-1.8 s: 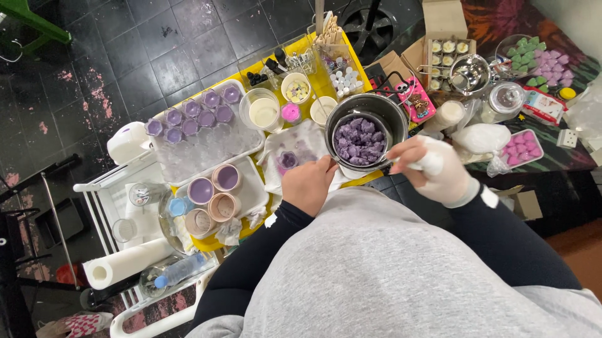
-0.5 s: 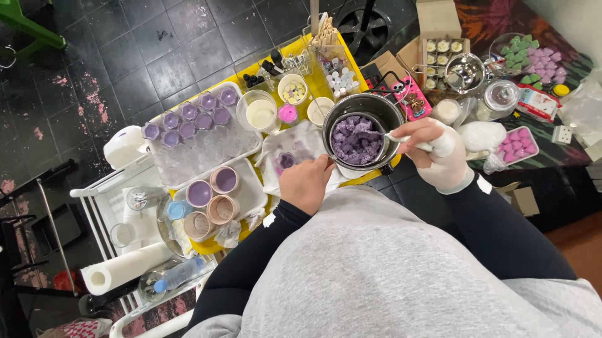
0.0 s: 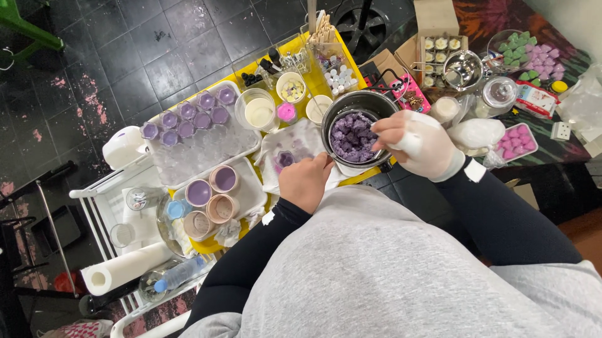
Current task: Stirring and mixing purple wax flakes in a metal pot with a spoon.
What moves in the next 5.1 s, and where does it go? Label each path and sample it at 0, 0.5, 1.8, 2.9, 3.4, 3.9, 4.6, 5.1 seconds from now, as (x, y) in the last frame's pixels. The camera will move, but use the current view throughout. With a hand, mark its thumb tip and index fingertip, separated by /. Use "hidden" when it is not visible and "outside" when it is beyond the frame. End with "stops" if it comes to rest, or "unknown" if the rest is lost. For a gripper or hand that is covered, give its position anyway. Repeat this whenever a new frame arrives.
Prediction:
white-handled metal spoon: (378, 137) (380, 118) (385, 134) (381, 157) (374, 148) (378, 143) (365, 137) (367, 152)
right hand: (380, 144)/(383, 139) (364, 104)/(373, 99) (394, 141)/(401, 140) (388, 167)/(391, 169) (373, 156)/(380, 153) (385, 151)/(395, 148) (369, 142)/(371, 139) (369, 159)/(371, 157)

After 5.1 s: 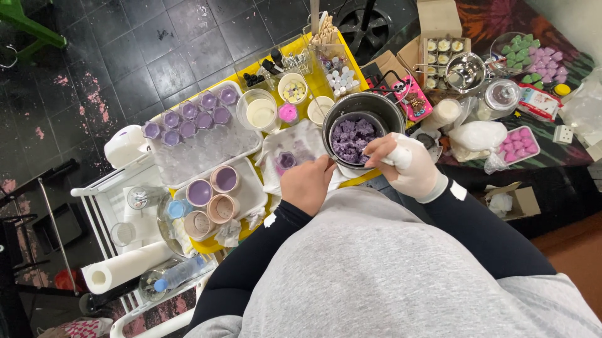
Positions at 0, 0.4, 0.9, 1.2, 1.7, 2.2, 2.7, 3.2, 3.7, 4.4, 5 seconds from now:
white-handled metal spoon: (371, 154) (385, 134) (386, 119) (386, 125) (382, 132) (382, 134) (388, 126) (385, 126) (388, 126) (396, 129) (409, 132)
right hand: (373, 161)/(375, 159) (386, 146)/(394, 143) (373, 107)/(384, 103) (384, 101)/(391, 97) (382, 126)/(392, 122) (382, 142)/(389, 138) (383, 108)/(391, 108) (388, 111)/(395, 112) (395, 128)/(405, 120) (412, 128)/(428, 118) (425, 124)/(439, 121)

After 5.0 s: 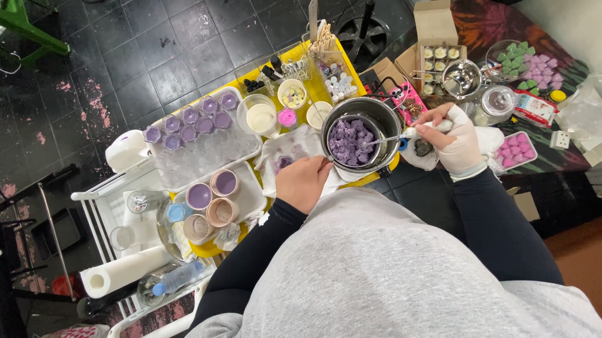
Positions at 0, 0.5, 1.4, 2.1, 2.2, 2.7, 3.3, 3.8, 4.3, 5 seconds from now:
white-handled metal spoon: (405, 134) (408, 127) (397, 113) (395, 115) (395, 119) (404, 123) (397, 121) (402, 131) (396, 124) (377, 120)
right hand: (422, 127)/(435, 124) (427, 115)/(442, 109) (398, 90)/(415, 89) (406, 104)/(419, 94) (408, 114)/(418, 101) (423, 128)/(433, 114) (421, 128)/(425, 119) (420, 137)/(421, 128) (408, 131)/(410, 120) (378, 130)/(390, 114)

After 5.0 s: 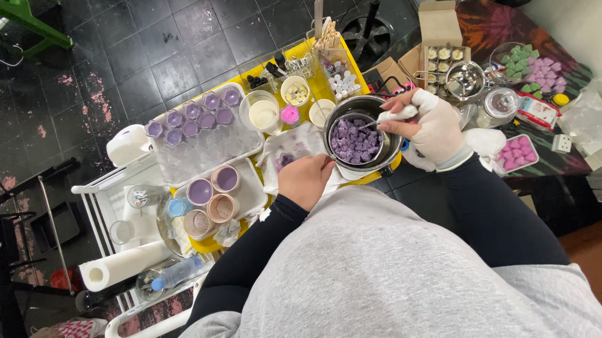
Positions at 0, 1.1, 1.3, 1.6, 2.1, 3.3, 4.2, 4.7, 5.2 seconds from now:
white-handled metal spoon: (381, 118) (395, 137) (393, 144) (388, 129) (386, 139) (387, 139) (379, 158) (385, 152) (383, 150)
right hand: (382, 129)/(394, 113) (393, 133)/(403, 133) (391, 135)/(401, 138) (390, 115)/(399, 117) (381, 132)/(391, 131) (387, 146)/(393, 141) (382, 166)/(383, 165) (387, 162)/(394, 160) (390, 157)/(392, 158)

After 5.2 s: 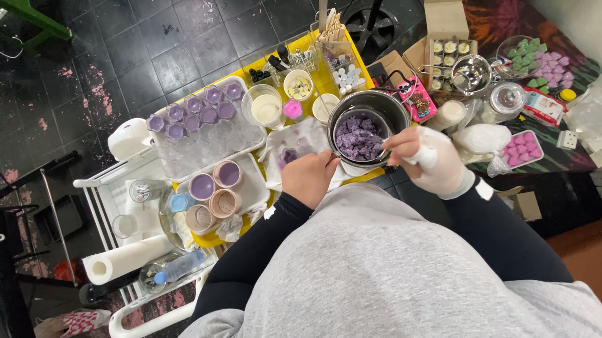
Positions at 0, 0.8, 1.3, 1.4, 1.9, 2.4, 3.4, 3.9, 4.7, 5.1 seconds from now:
white-handled metal spoon: (388, 148) (386, 150) (382, 132) (386, 128) (381, 142) (389, 139) (372, 144) (387, 131) (383, 154) (395, 140)
right hand: (395, 155)/(398, 156) (394, 152)/(391, 154) (378, 131)/(382, 128) (383, 125)/(388, 124) (383, 148)/(386, 146) (387, 141)/(393, 137) (366, 150)/(371, 146) (380, 125)/(386, 122) (383, 167)/(390, 162) (402, 152)/(411, 150)

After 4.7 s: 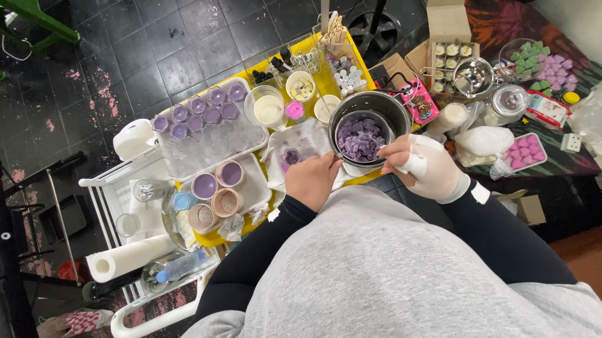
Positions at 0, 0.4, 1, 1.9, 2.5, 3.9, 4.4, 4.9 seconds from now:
white-handled metal spoon: (385, 156) (397, 142) (387, 156) (375, 145) (389, 139) (388, 140) (380, 163) (383, 144)
right hand: (384, 169)/(391, 164) (404, 154)/(412, 152) (396, 163)/(398, 164) (371, 154)/(378, 148) (390, 144)/(396, 140) (388, 146)/(397, 143) (383, 172)/(386, 171) (389, 149)/(394, 147)

